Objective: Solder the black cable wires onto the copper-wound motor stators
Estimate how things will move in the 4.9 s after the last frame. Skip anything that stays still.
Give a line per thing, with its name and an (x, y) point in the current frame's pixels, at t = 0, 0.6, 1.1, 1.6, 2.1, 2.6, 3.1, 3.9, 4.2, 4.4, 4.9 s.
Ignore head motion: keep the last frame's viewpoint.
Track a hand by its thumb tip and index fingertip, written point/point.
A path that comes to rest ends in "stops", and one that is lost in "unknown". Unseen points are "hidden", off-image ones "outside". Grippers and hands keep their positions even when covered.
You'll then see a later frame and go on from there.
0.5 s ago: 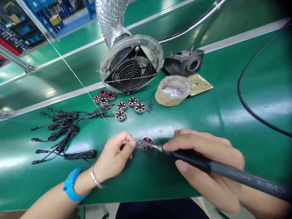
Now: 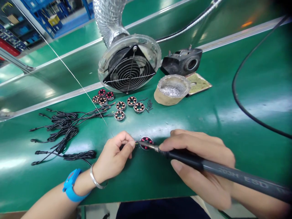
soldering iron: (197, 162) (201, 161) (192, 151) (166, 156) (165, 152) (178, 152) (203, 158) (211, 160) (205, 163) (202, 162) (208, 163)
thin silver solder wire: (73, 76) (74, 76) (73, 76) (68, 85) (66, 84) (67, 84) (70, 87) (71, 88) stops
right hand: (176, 159)/(163, 155) (182, 155)/(167, 151) (160, 139)/(151, 133) (147, 143)/(139, 144) (147, 146)/(141, 136) (155, 137)/(146, 132) (179, 154)/(166, 151) (184, 154)/(171, 149) (180, 156)/(167, 152) (179, 157)/(166, 154) (182, 157)/(169, 154)

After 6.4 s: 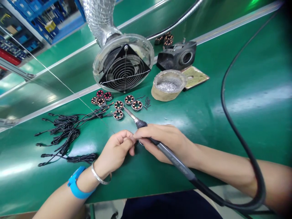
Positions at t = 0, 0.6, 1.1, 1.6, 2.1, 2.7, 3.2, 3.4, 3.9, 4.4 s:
soldering iron: (164, 149) (207, 156) (200, 154) (203, 159) (200, 160) (205, 163) (211, 151) (199, 148) (165, 152) (164, 158)
thin silver solder wire: (66, 86) (69, 89) stops
left hand: (137, 137)/(133, 146) (134, 138)/(133, 145) (134, 138)/(132, 144) (135, 138)/(133, 145) (134, 138)/(133, 145) (135, 137)/(133, 146) (136, 137)/(133, 145) (136, 136)/(134, 145) (136, 141)/(136, 149) (139, 139)/(137, 151)
right hand: (147, 138)/(136, 139) (181, 152)/(170, 146) (176, 151)/(164, 145) (180, 155)/(165, 149) (178, 155)/(163, 150) (182, 156)/(166, 150) (183, 141)/(175, 128) (165, 136)/(158, 131) (147, 143)/(140, 147) (147, 148)/(141, 151)

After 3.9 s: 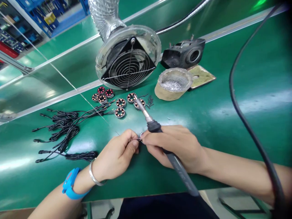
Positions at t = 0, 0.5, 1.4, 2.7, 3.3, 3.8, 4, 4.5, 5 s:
soldering iron: (169, 153) (168, 159) (167, 150) (170, 151) (211, 162) (210, 166) (220, 167) (248, 151) (183, 137)
bundled black cable: (82, 156) (82, 156) (83, 156) (82, 157) (82, 156) (83, 156) (83, 155) (82, 157) (80, 162)
thin silver solder wire: (71, 85) (71, 83) (69, 87) (67, 85) (70, 86) (72, 88) (72, 87) (63, 79) (50, 55)
left hand: (138, 140)/(138, 149) (142, 139)/(139, 150) (138, 136)/(132, 145) (137, 134)/(131, 142) (137, 135)/(132, 143) (139, 135)/(132, 145) (139, 135)/(132, 145) (138, 135)/(132, 144) (137, 137)/(135, 144)
right hand: (150, 142)/(143, 146) (150, 148)/(144, 151) (151, 139)/(144, 137) (153, 141)/(141, 135) (183, 154)/(173, 152) (182, 158)/(170, 154) (189, 158)/(177, 154) (203, 135)/(195, 127) (165, 132)/(159, 132)

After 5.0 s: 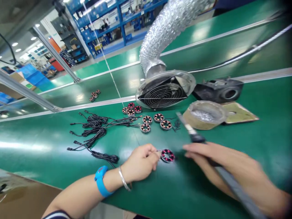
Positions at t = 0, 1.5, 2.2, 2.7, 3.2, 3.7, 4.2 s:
soldering iron: (217, 167) (182, 169) (185, 165) (184, 167) (185, 173) (189, 170) (195, 168)
red-wound motor stator: (167, 156) (160, 171) (183, 194) stops
copper-wound motor stator: (146, 128) (146, 128) (163, 152) (163, 154) (163, 159) (163, 160) (165, 156)
thin silver solder wire: (112, 76) (130, 83) (132, 77) (126, 90) (131, 88) (126, 92) (135, 83)
left hand: (161, 153)/(157, 160) (158, 192)/(165, 164) (156, 144)/(159, 147) (152, 145)/(149, 150) (157, 153)/(154, 156) (155, 152)/(151, 156) (157, 160)/(154, 161)
right hand: (194, 157)/(188, 154) (171, 158)/(161, 151) (171, 157)/(163, 146) (171, 159)/(163, 149) (173, 159)/(162, 150) (176, 161)/(167, 154) (176, 160)/(170, 152)

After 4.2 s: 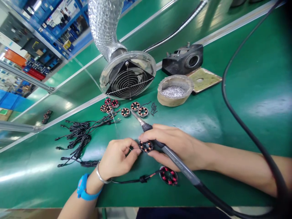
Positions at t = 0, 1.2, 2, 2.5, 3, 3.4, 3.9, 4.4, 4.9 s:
soldering iron: (168, 151) (164, 152) (162, 151) (161, 151) (162, 148) (168, 144) (167, 152) (162, 147) (160, 151)
bundled black cable: hidden hidden (74, 141) (85, 159) (77, 164) (85, 163) (87, 160) stops
thin silver solder wire: (95, 82) (90, 85) (77, 92) (66, 90) (97, 86) (86, 69) (67, 93) (78, 87) (78, 89)
left hand: (139, 152)/(138, 154) (137, 144)/(132, 150) (87, 139)/(88, 141) (83, 157)/(87, 151) (115, 125)/(115, 124) (135, 147)/(136, 148) (137, 141)/(136, 150) stops
right hand: (153, 148)/(144, 144) (152, 148)/(141, 141) (151, 150)/(140, 144) (151, 149)/(139, 144) (155, 148)/(141, 141) (145, 141)/(141, 134) (142, 143)/(138, 140) (140, 144)/(136, 134) (141, 147)/(135, 140)

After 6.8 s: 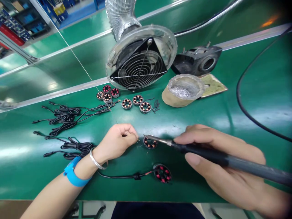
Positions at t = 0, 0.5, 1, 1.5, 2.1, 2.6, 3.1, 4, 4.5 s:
soldering iron: (219, 158) (211, 159) (208, 167) (214, 169) (168, 155) (168, 155) (165, 149) (211, 161) (216, 161)
thin silver solder wire: (83, 68) (83, 69) (84, 69) (84, 69) (76, 66) (73, 69) (72, 72) stops
left hand: (136, 138)/(135, 142) (136, 138)/(135, 143) (137, 138)/(135, 142) (136, 138)/(135, 143) (140, 140)/(134, 147) (140, 138)/(135, 149) (139, 138)/(133, 144) (139, 136)/(134, 142) (137, 135)/(134, 141)
right hand: (186, 147)/(179, 145) (180, 150)/(172, 147) (179, 157)/(166, 150) (185, 158)/(173, 153) (150, 140)/(139, 140) (148, 141)/(140, 139) (147, 146)/(139, 135) (184, 155)/(168, 149) (186, 153)/(171, 149)

